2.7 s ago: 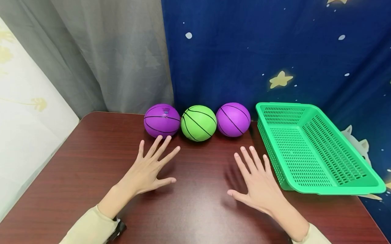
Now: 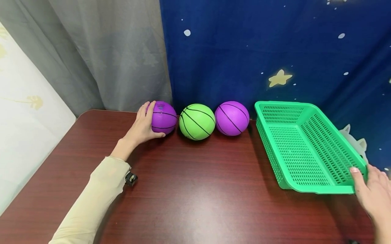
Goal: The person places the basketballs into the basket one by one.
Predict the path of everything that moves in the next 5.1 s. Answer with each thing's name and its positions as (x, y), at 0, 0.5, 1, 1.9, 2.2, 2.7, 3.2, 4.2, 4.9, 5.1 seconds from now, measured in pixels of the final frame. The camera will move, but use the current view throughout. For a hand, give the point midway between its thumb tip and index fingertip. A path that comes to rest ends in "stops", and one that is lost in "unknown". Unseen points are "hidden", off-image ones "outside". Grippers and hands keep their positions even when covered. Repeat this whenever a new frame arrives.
purple basketball: (160, 119) (160, 118) (159, 118) (160, 117) (163, 109) (190, 106) (240, 110) (300, 130) (321, 151) (319, 156)
left hand: (156, 118) (155, 118) (154, 117) (152, 115) (155, 108) (179, 106) (226, 112) (288, 132) (311, 151) (311, 156)
right hand: (364, 168) (368, 170) (371, 172) stops

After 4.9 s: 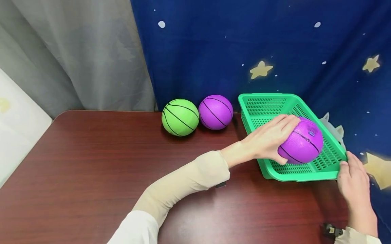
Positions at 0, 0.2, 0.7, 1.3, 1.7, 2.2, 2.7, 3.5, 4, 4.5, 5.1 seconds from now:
purple basketball: (299, 140) (298, 145) (293, 154) (290, 156) (286, 154) (289, 129) stops
left hand: (291, 141) (292, 146) (289, 155) (288, 153) (280, 146) (203, 111) (178, 113) (177, 116) (176, 115) (174, 115) (169, 112)

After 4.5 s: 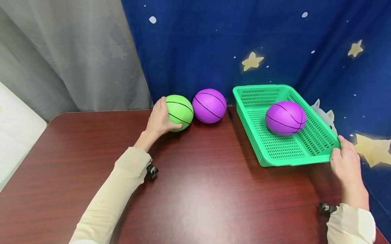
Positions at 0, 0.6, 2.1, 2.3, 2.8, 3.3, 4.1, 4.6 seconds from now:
green basketball: (177, 113) (173, 110) (196, 99) (206, 102) (235, 107) (250, 109) (279, 115) (294, 129)
left hand: (170, 111) (165, 108) (188, 100) (198, 103) (226, 107) (240, 109) (268, 114) (285, 128)

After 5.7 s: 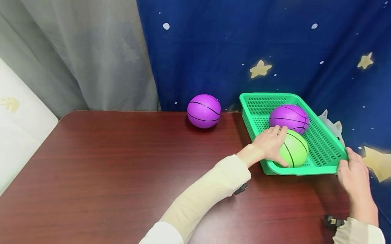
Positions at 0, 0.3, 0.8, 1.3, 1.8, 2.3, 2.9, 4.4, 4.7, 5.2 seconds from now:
purple basketball: (204, 111) (204, 111) (204, 111) (204, 111) (205, 111) (205, 110) (204, 110) (203, 109) (206, 107) (218, 101)
left hand: (286, 147) (289, 146) (289, 132) (238, 108) (204, 107) (201, 110) (200, 111) (198, 108) (200, 106) (211, 101)

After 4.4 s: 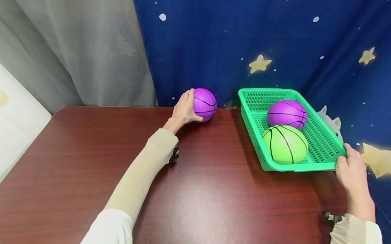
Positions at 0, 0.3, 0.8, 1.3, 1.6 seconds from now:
purple basketball: (201, 105) (204, 103) (216, 96) (242, 89) hidden
left hand: (196, 104) (198, 102) (209, 96) (233, 89) unknown

